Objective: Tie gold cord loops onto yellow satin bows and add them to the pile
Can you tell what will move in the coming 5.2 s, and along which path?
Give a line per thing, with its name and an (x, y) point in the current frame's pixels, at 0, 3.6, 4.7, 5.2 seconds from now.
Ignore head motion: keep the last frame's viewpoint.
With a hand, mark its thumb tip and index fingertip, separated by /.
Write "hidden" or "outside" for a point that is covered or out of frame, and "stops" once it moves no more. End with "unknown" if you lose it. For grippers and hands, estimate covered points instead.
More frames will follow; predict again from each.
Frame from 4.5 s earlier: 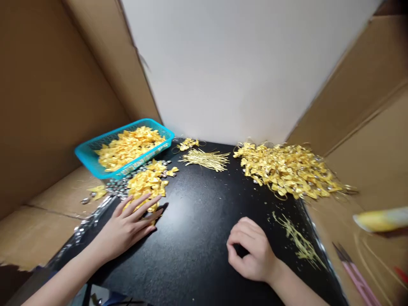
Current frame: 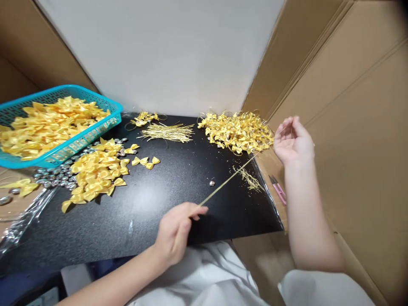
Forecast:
yellow satin bow: (152, 162) (152, 162) (151, 158) (189, 163)
gold cord with needle: (228, 179) hidden (240, 218) (242, 192)
left hand: (190, 219)/(206, 214) (191, 233)/(196, 241) (162, 170)/(163, 167) (190, 170)/(189, 176)

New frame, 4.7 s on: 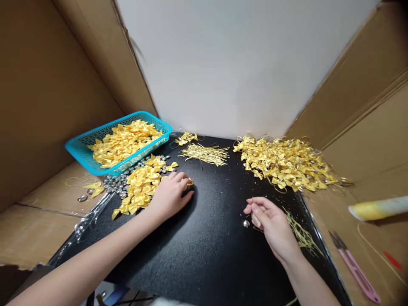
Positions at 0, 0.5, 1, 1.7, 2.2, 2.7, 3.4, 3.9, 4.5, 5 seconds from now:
yellow satin bow: (189, 183) (227, 200) (226, 201) (227, 203) (227, 204) (220, 206) (227, 204) (228, 208) stops
gold cord with needle: (292, 300) (293, 255) (284, 244) (285, 247) (284, 245) stops
left hand: (195, 193)/(196, 189) (224, 202)/(221, 207) (224, 205)/(224, 203) (227, 214)/(230, 204) (227, 218)/(230, 196) (227, 217)/(228, 212) (227, 215)/(228, 204) (226, 218)/(229, 204) stops
right hand: (251, 202)/(247, 202) (238, 208)/(235, 213) (231, 212)/(229, 217) (234, 215)/(230, 217) (233, 219)/(229, 222) (237, 219)/(232, 220) (234, 219)/(229, 222) (232, 219)/(230, 226) stops

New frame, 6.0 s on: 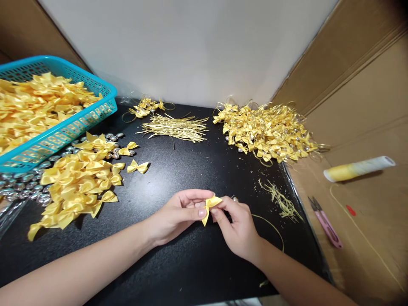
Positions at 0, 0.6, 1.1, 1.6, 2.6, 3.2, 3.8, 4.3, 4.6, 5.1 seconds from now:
yellow satin bow: (209, 207) (207, 207) (208, 209) (209, 207) (211, 211) (221, 195) (207, 206) (214, 200) (213, 202) (205, 201)
gold cord with needle: (275, 228) (275, 228) (275, 229) (276, 228) (279, 236) (260, 249) (237, 234) (231, 232) (237, 223) (228, 222)
left hand: (207, 214)/(211, 197) (205, 213)/(210, 196) (207, 217)/(212, 198) (208, 215)/(211, 196) (215, 213)/(220, 199) (219, 213)/(220, 194) (222, 230)/(227, 208) (208, 200)/(214, 199) (212, 216)/(214, 196) (215, 207)/(216, 207)
right hand: (214, 209)/(211, 218) (214, 209)/(211, 218) (214, 209)/(209, 216) (213, 208)/(209, 216) (216, 202)/(211, 210) (246, 192)/(244, 184) (224, 195)/(224, 190) (231, 182)/(231, 180) (230, 191)/(230, 188) (228, 194)/(227, 192)

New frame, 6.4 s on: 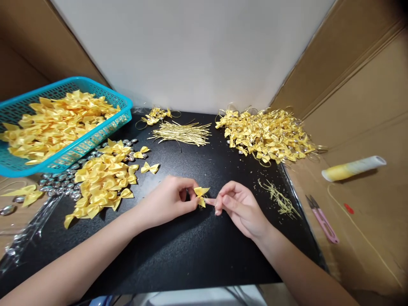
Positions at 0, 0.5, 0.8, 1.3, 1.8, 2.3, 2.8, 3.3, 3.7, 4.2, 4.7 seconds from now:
yellow satin bow: (201, 196) (195, 192) (202, 189) (201, 187) (197, 186) (194, 182) (190, 177) (189, 176) (188, 175) (188, 174) (188, 171)
gold cord with needle: (212, 202) (214, 194) (230, 208) (211, 193) (208, 192) (214, 198) (238, 186) (258, 177) (258, 178) (252, 185) (248, 193)
left hand: (201, 202)/(199, 205) (201, 199)/(202, 199) (202, 189)/(203, 200) (204, 190)/(207, 189) (201, 185)/(198, 192) (199, 181)/(193, 191) (195, 177)/(187, 188) (195, 176)/(189, 186) (193, 175)/(189, 182) (191, 175)/(188, 175) (187, 172)/(183, 164)
right hand: (222, 197)/(221, 197) (221, 194)/(222, 193) (229, 192)/(229, 191) (218, 198)/(219, 197) (221, 195)/(223, 195) (236, 196)/(239, 197) unknown

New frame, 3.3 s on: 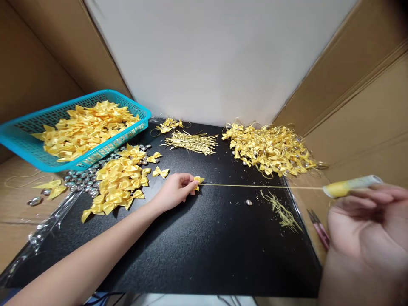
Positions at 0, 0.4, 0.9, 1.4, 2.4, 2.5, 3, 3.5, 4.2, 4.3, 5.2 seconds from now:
yellow satin bow: (198, 182) (196, 180) (196, 180) (196, 177) (197, 178) (197, 178) (197, 178) (197, 178) (193, 180) (193, 181) (189, 185)
gold cord with needle: (261, 186) (261, 187) (256, 193) (252, 201) (242, 212) (244, 213) (206, 186) (244, 224) (185, 146) (178, 142) (211, 191)
small silver bell: (249, 202) (249, 202) (249, 202) (249, 202) (244, 201) (246, 202) (250, 205) (227, 195) (199, 181) (198, 184) (198, 187)
left hand: (203, 182)/(196, 191) (200, 181)/(196, 187) (198, 181)/(195, 181) (194, 178)/(191, 170) (249, 199)/(247, 205) (250, 199)/(248, 205) (254, 210)/(246, 206) (254, 209)/(252, 210) (175, 110)/(172, 118) (164, 101)/(161, 113) (221, 157)/(224, 148)
right hand: (401, 195)/outside (372, 197)/(398, 198) (343, 207)/(353, 200) (344, 226)/(343, 220) (251, 210)/(252, 217) (251, 210)/(251, 217) (252, 210)/(251, 216) (250, 211)/(249, 214) (197, 186)/(196, 183) (197, 187)/(196, 185) (226, 159)/(221, 164)

